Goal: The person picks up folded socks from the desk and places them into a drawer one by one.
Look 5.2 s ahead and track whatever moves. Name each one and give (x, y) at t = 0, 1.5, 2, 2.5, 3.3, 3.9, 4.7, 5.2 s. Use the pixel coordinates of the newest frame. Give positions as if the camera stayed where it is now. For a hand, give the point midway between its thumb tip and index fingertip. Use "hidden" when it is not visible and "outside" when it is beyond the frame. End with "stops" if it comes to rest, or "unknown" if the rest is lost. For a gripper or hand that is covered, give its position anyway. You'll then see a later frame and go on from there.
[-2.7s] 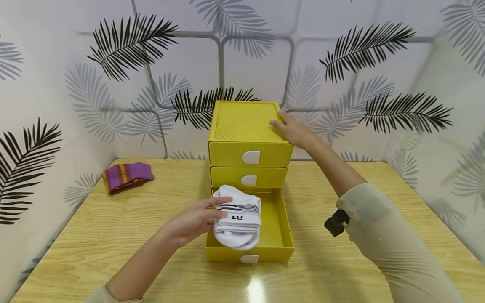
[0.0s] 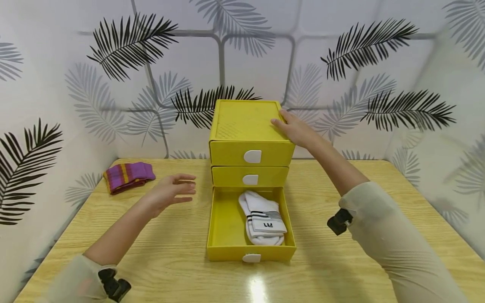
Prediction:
purple socks with orange stripes: (130, 177) (148, 187) (155, 195) (153, 200) (156, 205) (163, 202) (179, 207) (194, 211)
left hand: (198, 179) (166, 196) (163, 188) (162, 195) (162, 197) (167, 193) (180, 197) (194, 200)

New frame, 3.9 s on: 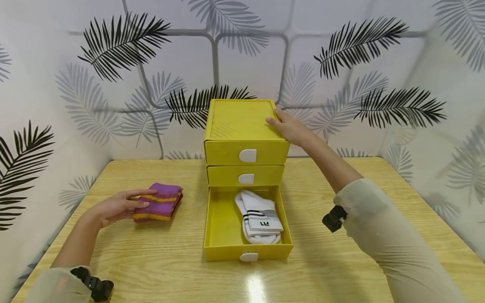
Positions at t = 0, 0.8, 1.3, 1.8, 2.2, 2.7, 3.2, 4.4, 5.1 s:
white socks with black stripes: (259, 217) (259, 217) (259, 217) (259, 217) (259, 217) (259, 217) (259, 217) (259, 217) (261, 205)
purple socks with orange stripes: (158, 203) (174, 208) (189, 211) (218, 211) (230, 213) (233, 216) (229, 222) (229, 223) (228, 210)
yellow drawer with white handle: (248, 231) (248, 231) (248, 231) (248, 231) (248, 231) (248, 231) (248, 231) (248, 231) (246, 218)
left hand: (162, 194) (175, 198) (190, 200) (214, 201) (225, 204) (229, 209) (228, 209) (256, 246) (254, 230)

